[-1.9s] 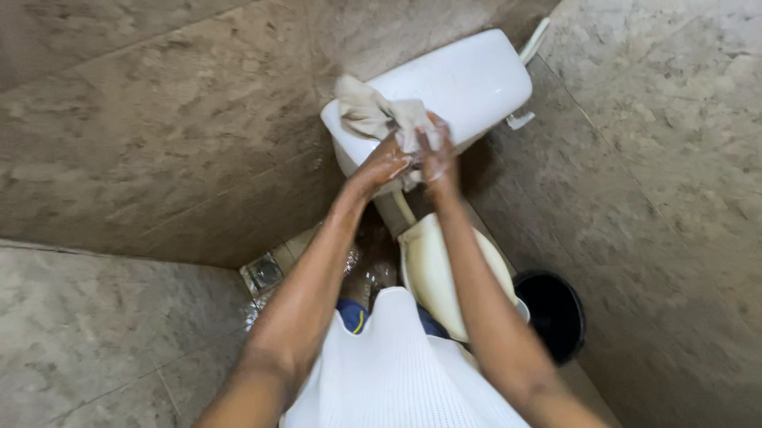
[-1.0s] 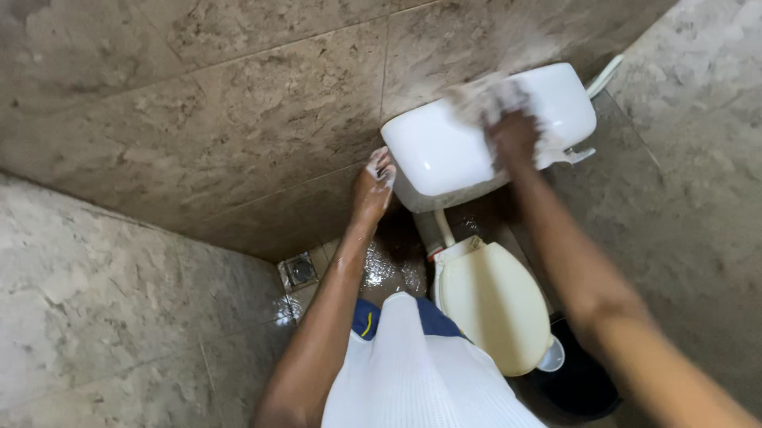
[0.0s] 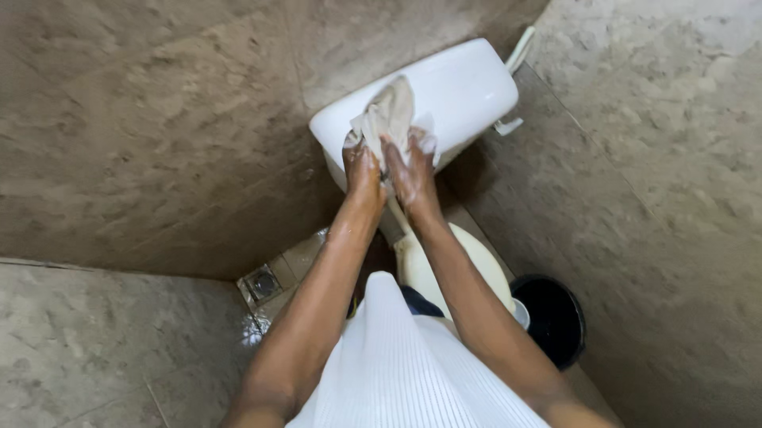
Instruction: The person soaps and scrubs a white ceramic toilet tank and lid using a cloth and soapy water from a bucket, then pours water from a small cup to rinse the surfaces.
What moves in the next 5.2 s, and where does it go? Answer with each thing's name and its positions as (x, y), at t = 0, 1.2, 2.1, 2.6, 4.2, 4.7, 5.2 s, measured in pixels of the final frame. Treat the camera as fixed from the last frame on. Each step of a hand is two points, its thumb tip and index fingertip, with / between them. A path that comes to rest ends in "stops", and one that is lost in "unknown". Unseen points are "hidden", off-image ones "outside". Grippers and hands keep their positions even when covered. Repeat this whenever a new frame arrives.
soapy off-white cloth: (388, 117) (468, 82) (456, 71) (477, 63) (408, 183) (446, 162) (457, 151)
left hand: (379, 125)/(383, 120) (372, 114)/(371, 97) (367, 104)/(359, 91) (368, 103)/(359, 88) (452, 88)/(437, 83) (455, 89)/(454, 66) (456, 89)/(459, 67)
right hand: (387, 146)/(413, 134) (458, 82)/(478, 66) (441, 57)/(462, 60) (461, 65)/(476, 72) (430, 174)/(416, 181) (447, 168)/(448, 165) (451, 149)/(451, 154)

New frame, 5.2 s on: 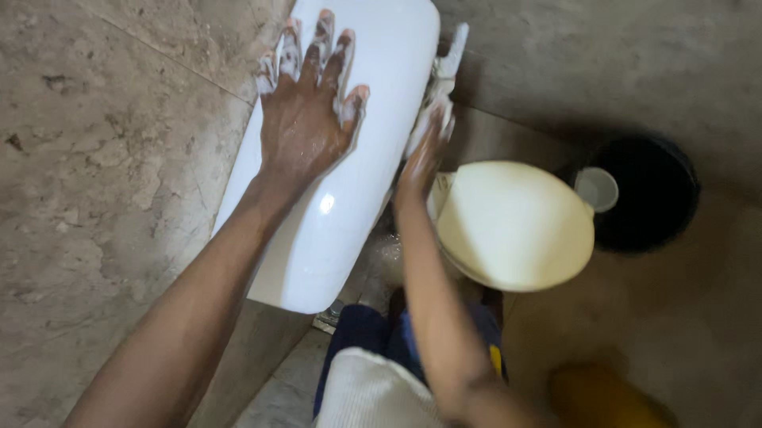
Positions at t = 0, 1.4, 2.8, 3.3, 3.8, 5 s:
soapy off-white cloth: (433, 105) (462, 52) outside outside outside outside
left hand: (359, 86)/(341, 35) (343, 43)/(335, 5) (376, 33)/outside (380, 16)/outside (383, 18)/outside (376, 9)/outside
right hand: (422, 116)/(428, 107) (459, 34)/(466, 31) outside outside/(400, 2) outside outside

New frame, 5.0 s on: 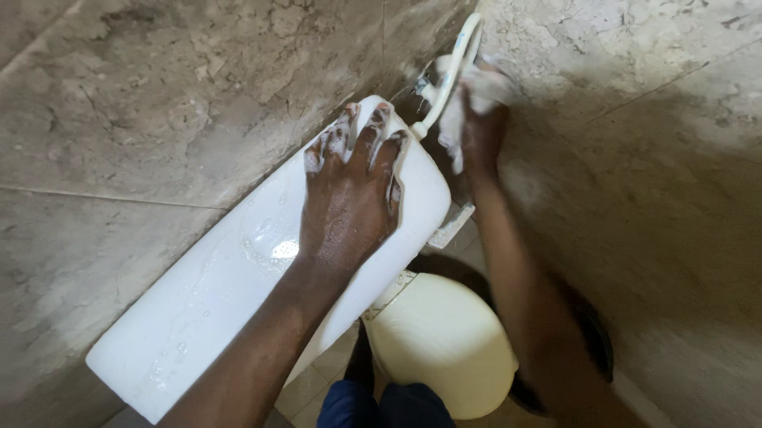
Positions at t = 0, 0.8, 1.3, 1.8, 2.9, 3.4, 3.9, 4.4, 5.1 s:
soapy off-white cloth: (467, 95) (493, 104) (486, 34) (484, 20) (460, 86) (490, 70) (476, 134) (453, 122) (437, 91)
left hand: (388, 182)/(391, 139) (394, 181)/(396, 138) (396, 181)/(400, 136) (398, 177)/(397, 129) (401, 175)/(400, 128) (401, 175)/(400, 129) (407, 166)/(400, 118) (405, 169)/(397, 121) (410, 158)/(403, 113)
right hand: (467, 108)/(469, 97) (494, 85)/(507, 81) (488, 28)/(512, 26) (463, 26)/(491, 21) (456, 63)/(464, 63) (490, 39)/(501, 36) (448, 153)/(459, 146) (425, 132)/(436, 124) (414, 118)/(424, 114)

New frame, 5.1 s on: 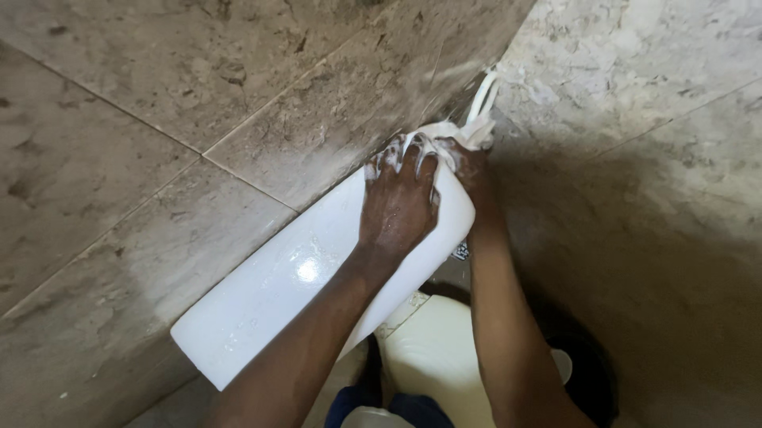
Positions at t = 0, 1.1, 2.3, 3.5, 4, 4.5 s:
soapy off-white cloth: (455, 134) (436, 247) (335, 216) (242, 329) (285, 310) (448, 133)
left hand: (431, 190)/(428, 155) (414, 240)/(410, 206) (257, 334)/(241, 300) (176, 354)/(195, 291) (276, 310)/(255, 250) (227, 316)/(212, 288)
right hand: (434, 155)/(443, 152) (431, 272)/(442, 245) (326, 259)/(327, 221) (244, 288)/(250, 271) (266, 348)/(262, 298) (424, 152)/(459, 140)

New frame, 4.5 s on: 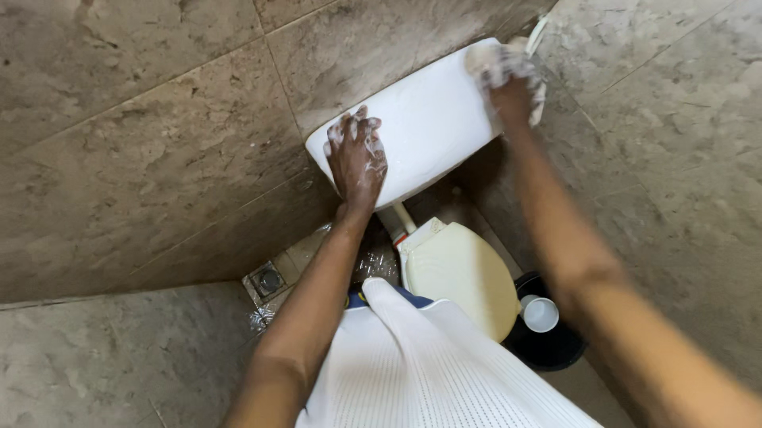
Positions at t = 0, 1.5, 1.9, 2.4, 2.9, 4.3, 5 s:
soapy off-white cloth: (505, 67) (469, 137) (384, 161) (399, 166) (349, 208) (411, 209) (408, 199)
left hand: (373, 141)/(367, 119) (363, 134)/(361, 126) (365, 155)/(365, 135) (415, 199)/(419, 178) (360, 178)/(355, 170) (393, 198)/(410, 202) (425, 127)/(427, 104)
right hand: (488, 78)/(509, 76) (471, 120)/(486, 112) (418, 162)/(421, 151) (444, 178)/(438, 162) (481, 191)/(477, 179) (387, 216)/(414, 206) (405, 191)/(410, 192)

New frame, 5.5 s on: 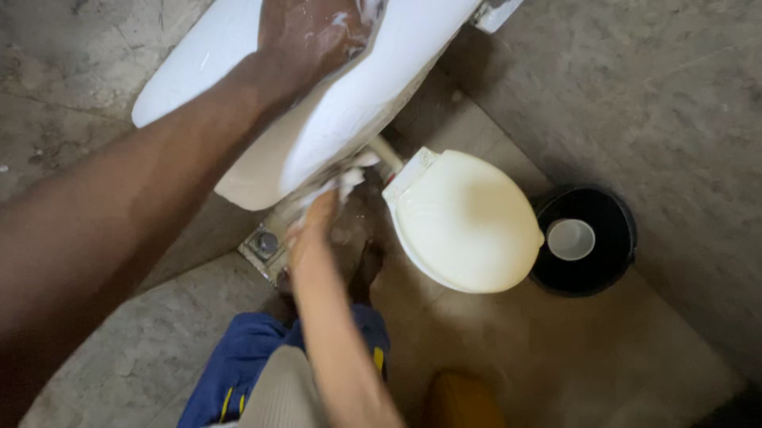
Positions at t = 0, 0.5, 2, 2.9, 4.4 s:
soapy off-white cloth: (331, 188) (323, 197) (446, 78) (479, 38) (448, 76)
right hand: (343, 164)/(348, 162) (333, 180)/(329, 175) (387, 90)/(388, 97) (425, 76)/(429, 80) (423, 67)/(448, 54)

